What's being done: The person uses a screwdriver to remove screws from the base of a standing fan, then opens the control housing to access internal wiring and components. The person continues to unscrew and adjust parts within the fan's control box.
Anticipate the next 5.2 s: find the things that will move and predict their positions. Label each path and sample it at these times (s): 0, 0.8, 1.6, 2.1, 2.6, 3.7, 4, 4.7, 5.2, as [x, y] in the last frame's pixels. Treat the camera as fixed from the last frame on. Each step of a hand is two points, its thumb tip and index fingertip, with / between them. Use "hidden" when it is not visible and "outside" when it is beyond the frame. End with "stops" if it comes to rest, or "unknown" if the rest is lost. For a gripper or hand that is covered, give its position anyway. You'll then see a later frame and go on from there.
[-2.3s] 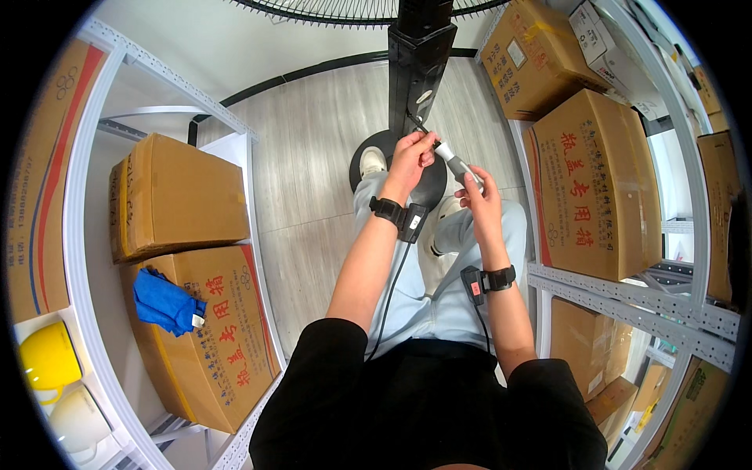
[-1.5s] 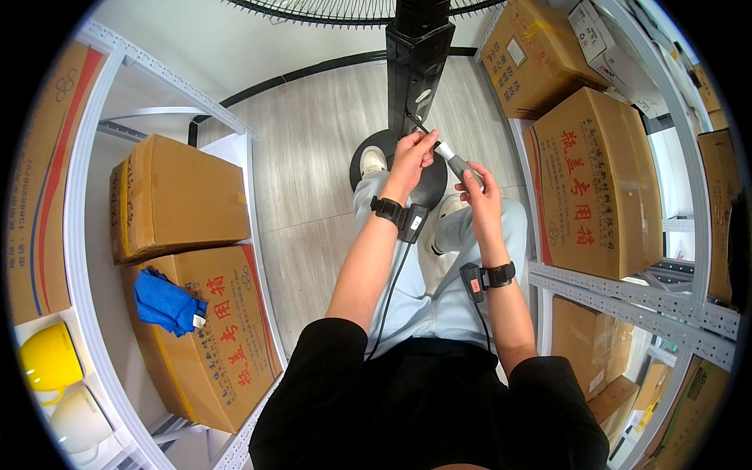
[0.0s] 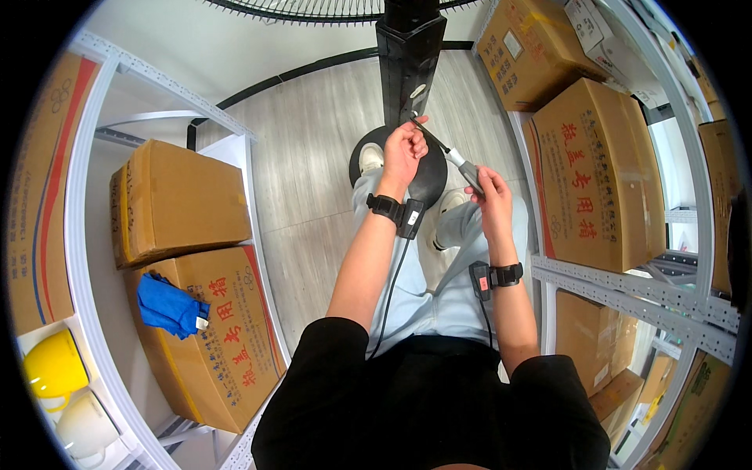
gray and white screwdriver: [459, 162] [451, 154] [445, 156] [445, 157] [445, 156] [454, 158] [458, 164] [479, 140] [471, 125]
left hand: [410, 130]/[425, 119] [413, 122]/[427, 119] [421, 123]/[435, 134] [418, 123]/[430, 130] [417, 123]/[429, 129] [423, 127]/[439, 127] [410, 118]/[433, 122] [403, 128]/[412, 128] [400, 136]/[403, 130]
right hand: [483, 170]/[474, 167] [474, 163]/[466, 161] [464, 168]/[458, 165] [462, 169]/[461, 162] [466, 168]/[459, 163] [471, 172]/[468, 162] [476, 176]/[473, 167] [499, 154]/[494, 146] [488, 136]/[487, 128]

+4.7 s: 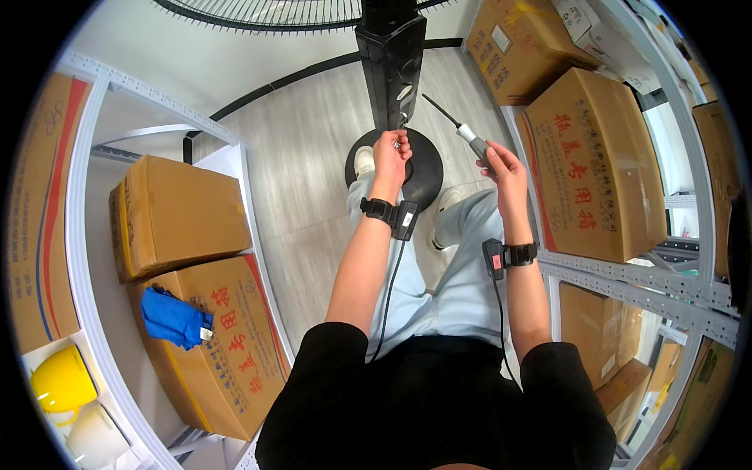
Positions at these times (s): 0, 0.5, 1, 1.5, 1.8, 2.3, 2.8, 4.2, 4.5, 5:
gray and white screwdriver: [470, 137] [461, 123] [453, 128] [461, 121] [457, 125] [453, 131] [458, 121] [452, 130] stops
left hand: [394, 130]/[404, 129] [392, 138]/[395, 132] [398, 138]/[400, 132] [400, 138]/[401, 132] [400, 138]/[401, 132] [401, 138]/[402, 132] [399, 138]/[401, 132] [420, 101]/[433, 104] [423, 102]/[437, 110] [427, 103]/[436, 115]
right hand: [491, 150]/[485, 143] [479, 133]/[478, 125] [473, 136]/[463, 134] [476, 130]/[473, 125] [476, 133]/[470, 130] [469, 142]/[463, 134] [475, 132]/[473, 124] [469, 140]/[464, 134] [474, 132]/[465, 138] [469, 142]/[466, 144]

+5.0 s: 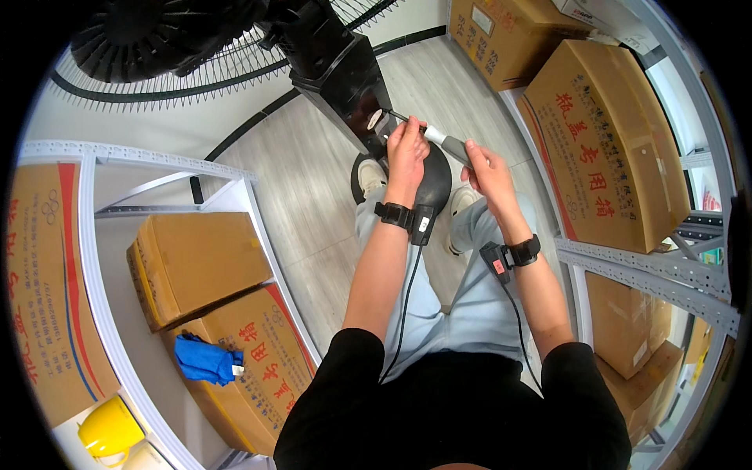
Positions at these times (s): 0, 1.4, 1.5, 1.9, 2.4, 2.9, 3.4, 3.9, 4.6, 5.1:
left hand: [410, 117]/[421, 128] [416, 122]/[426, 130] [416, 122]/[428, 129] [417, 123]/[431, 127] stops
right hand: [462, 152]/[460, 153] [466, 153]/[467, 151] [468, 152]/[474, 145] [467, 153]/[471, 152] [471, 151]/[469, 153] [470, 153]/[467, 153] [471, 159]/[467, 159] [484, 149]/[467, 160] [472, 154]/[470, 145] [475, 151]/[472, 143]

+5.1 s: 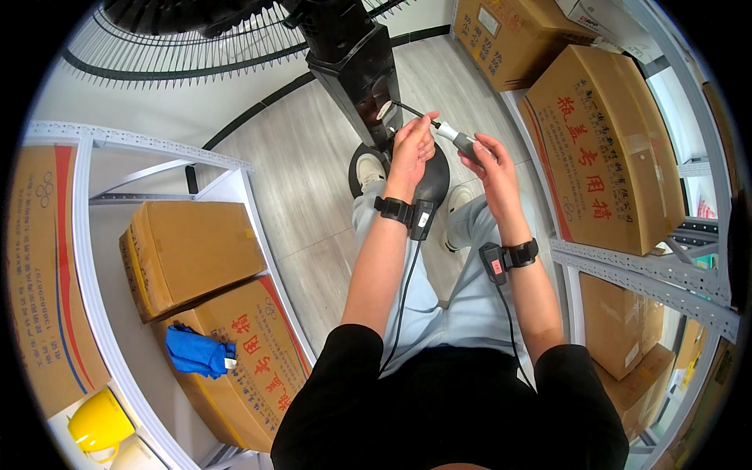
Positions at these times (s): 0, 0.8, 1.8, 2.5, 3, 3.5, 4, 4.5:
gray and white screwdriver: [454, 135] [450, 139] [461, 147] [455, 171] [439, 172] [427, 173] [428, 175] [424, 169]
left hand: [425, 118]/[437, 118] [426, 121]/[438, 123] [416, 118]/[430, 113] [388, 139]/[405, 141] [370, 152]/[377, 150] [384, 149]/[389, 149] [391, 147]/[399, 149] [388, 144]/[395, 148]
right hand: [478, 144]/[475, 137] [478, 144]/[472, 139] [482, 155]/[475, 148] [476, 172]/[469, 170] [456, 172]/[450, 171] [443, 173]/[436, 172] [438, 182]/[435, 173] [440, 172]/[433, 169]

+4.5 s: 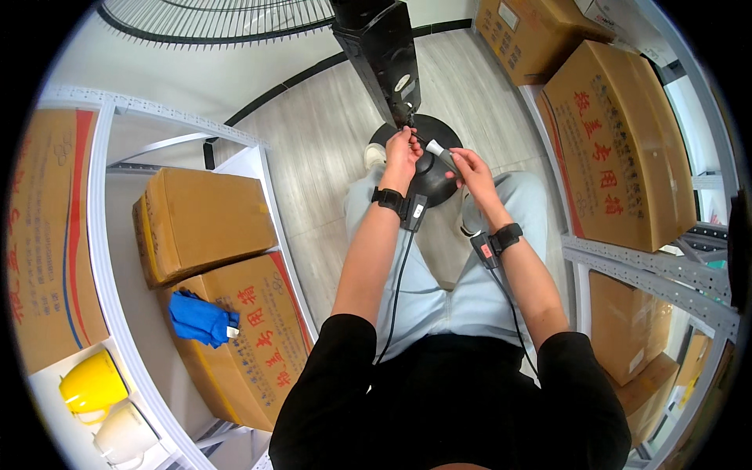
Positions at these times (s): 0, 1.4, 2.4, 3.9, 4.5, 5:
gray and white screwdriver: [441, 152] [442, 155] [443, 152] [440, 155] [442, 157] [453, 163]
right hand: [456, 155]/[449, 152] [452, 165]/[458, 159] [463, 158]/[454, 160] [464, 154]/[449, 160] [463, 155]/[450, 159] [467, 166]/[459, 164]

